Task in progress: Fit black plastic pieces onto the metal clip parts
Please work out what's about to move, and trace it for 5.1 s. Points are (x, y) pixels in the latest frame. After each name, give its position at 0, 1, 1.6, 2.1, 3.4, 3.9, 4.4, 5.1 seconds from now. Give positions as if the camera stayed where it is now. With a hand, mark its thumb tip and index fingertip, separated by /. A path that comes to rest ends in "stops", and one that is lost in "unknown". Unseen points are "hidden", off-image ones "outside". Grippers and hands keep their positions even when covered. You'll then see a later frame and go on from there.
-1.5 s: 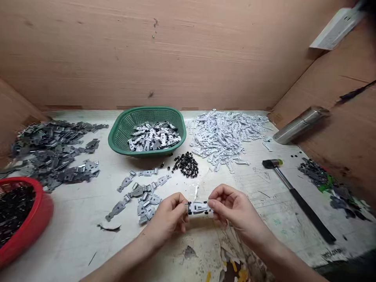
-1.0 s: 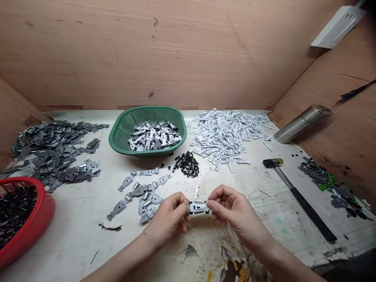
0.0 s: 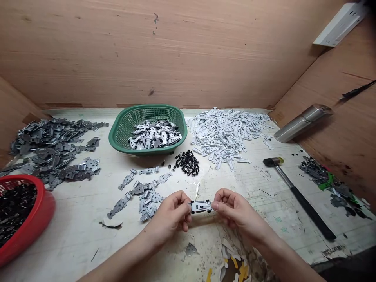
grey metal clip base: (200, 208) (192, 208) (189, 203) (190, 205) hidden hidden hidden hidden
white slotted cover piece: (202, 206) (194, 207) (193, 203) (193, 203) hidden hidden hidden hidden
grey metal clip base: hidden hidden hidden hidden (163, 215) (192, 210) (194, 215) (194, 201)
small black plastic wheel axle: hidden hidden hidden hidden hidden hidden (205, 173) (192, 201)
left hand: (192, 204)/(188, 208) (202, 207)/(198, 213) (200, 203)/(195, 205) (201, 203)/(194, 207) (165, 180)/(164, 180) (189, 208)/(185, 199) (188, 206)/(194, 201) (196, 198)/(187, 197)
right hand: (213, 203)/(216, 206) (204, 208)/(210, 214) (199, 209)/(201, 210) (203, 213)/(202, 212) (194, 153)/(194, 156) (201, 172)/(199, 174) (205, 173)/(207, 175) (202, 202)/(196, 205)

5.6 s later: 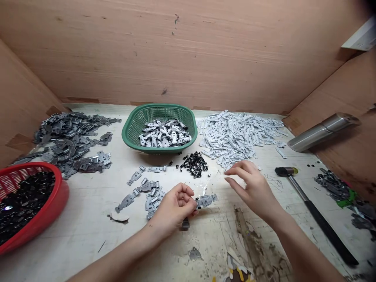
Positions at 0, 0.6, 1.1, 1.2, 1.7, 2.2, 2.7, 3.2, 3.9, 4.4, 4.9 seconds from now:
grey metal clip base: (205, 201) (205, 206) (205, 207) (205, 208) (207, 209) (207, 211) (207, 208) (207, 209) (207, 210) (208, 213) (203, 212)
small black plastic wheel axle: (197, 203) (197, 207) (197, 208) (197, 208) (198, 210) (199, 212) (199, 209) (199, 209) hidden hidden hidden
small black plastic wheel axle: hidden (218, 189) (217, 194) (217, 195) (215, 207) (214, 209) (215, 207) (215, 208) (216, 208) (215, 211) hidden
white slotted cover piece: hidden hidden hidden hidden hidden hidden (242, 172) (228, 195) (209, 208) (210, 211) (204, 210)
left hand: (200, 201)/(193, 197) (197, 205)/(195, 198) (196, 205)/(194, 199) (197, 206)/(195, 200) (198, 208)/(196, 200) (199, 209)/(197, 201) (200, 207)/(196, 199) (200, 207)/(197, 200) (203, 205)/(197, 200) (202, 208)/(198, 201) (196, 205)/(195, 199)
right hand: (228, 180)/(223, 178) (223, 190)/(223, 194) (222, 195)/(218, 197) (222, 193)/(219, 199) (223, 212)/(218, 214) (223, 216)/(217, 218) (241, 175)/(244, 175) (237, 197)/(228, 192) (220, 205)/(220, 203) (219, 210)/(222, 210) (212, 207)/(215, 208)

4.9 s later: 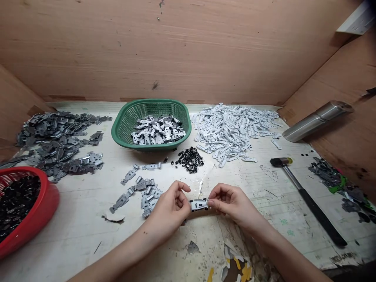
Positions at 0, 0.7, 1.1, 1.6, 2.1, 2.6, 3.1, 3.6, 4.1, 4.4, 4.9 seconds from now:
left hand: (192, 200)/(190, 194) (193, 199)/(191, 193) (195, 199)/(191, 192) (197, 201)/(194, 195) (196, 200)/(194, 194) (197, 201)/(194, 194) (198, 199)/(194, 195) (203, 202)/(200, 202) (204, 208)/(201, 217) (206, 210)/(203, 217) (207, 208)/(205, 217)
right hand: (208, 201)/(211, 201) (208, 200)/(212, 198) (211, 197)/(210, 206) (209, 200)/(210, 205) (215, 203)/(218, 206) (214, 202)/(219, 204) (212, 203)/(211, 210) (211, 204)/(211, 209) (208, 203)/(208, 213) stops

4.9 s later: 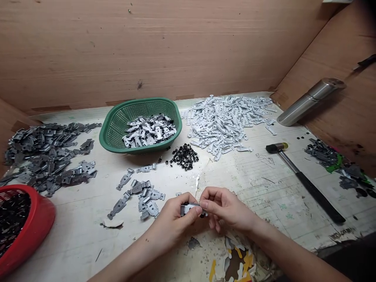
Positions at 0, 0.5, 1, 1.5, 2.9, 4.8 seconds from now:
grey metal clip base: (192, 210) (193, 211) (191, 208) (194, 208) (198, 198) hidden
white slotted cover piece: (194, 208) (195, 210) (192, 206) (196, 207) (199, 196) hidden
left hand: (201, 205)/(201, 214) (201, 207)/(200, 215) (200, 204)/(198, 213) (202, 208)/(198, 214) (197, 204)/(197, 190) unknown
right hand: (201, 203)/(203, 208) (200, 204)/(203, 210) (203, 209)/(207, 211) (210, 202)/(208, 202) (212, 199)/(203, 198) (197, 155)/(200, 158)

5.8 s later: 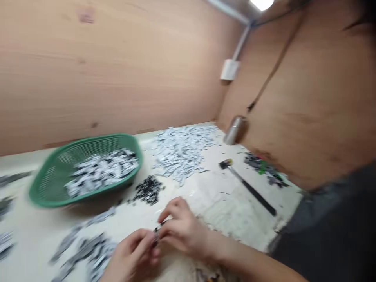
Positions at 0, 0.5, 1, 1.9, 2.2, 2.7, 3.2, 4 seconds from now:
grey metal clip base: (157, 237) (160, 231) (165, 238) (164, 240) (163, 238) (163, 239) (163, 242) (162, 242)
small black plastic wheel axle: (156, 233) (151, 239) (156, 244) (155, 246) (154, 245) (155, 246) hidden hidden
white slotted cover piece: hidden hidden hidden hidden hidden (184, 202) (162, 241) (163, 240)
left hand: (157, 229)/(154, 243) (152, 234)/(149, 248) (157, 236)/(151, 252) (156, 239)/(151, 255) (155, 236)/(149, 254) (155, 239)/(150, 254) (154, 240)/(151, 254) (153, 240)/(151, 251)
right hand: (159, 235)/(160, 237) (167, 208)/(164, 209) (165, 191)/(163, 193) (178, 241)/(176, 245) (198, 183)/(197, 184) (190, 205)/(187, 204) (170, 231)/(170, 233) (171, 234)/(180, 239)

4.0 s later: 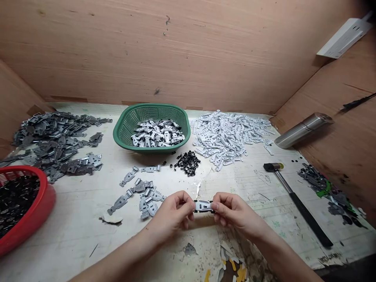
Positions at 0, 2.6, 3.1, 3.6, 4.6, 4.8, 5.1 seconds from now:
grey metal clip base: hidden hidden hidden hidden (186, 194) (190, 196) (194, 204)

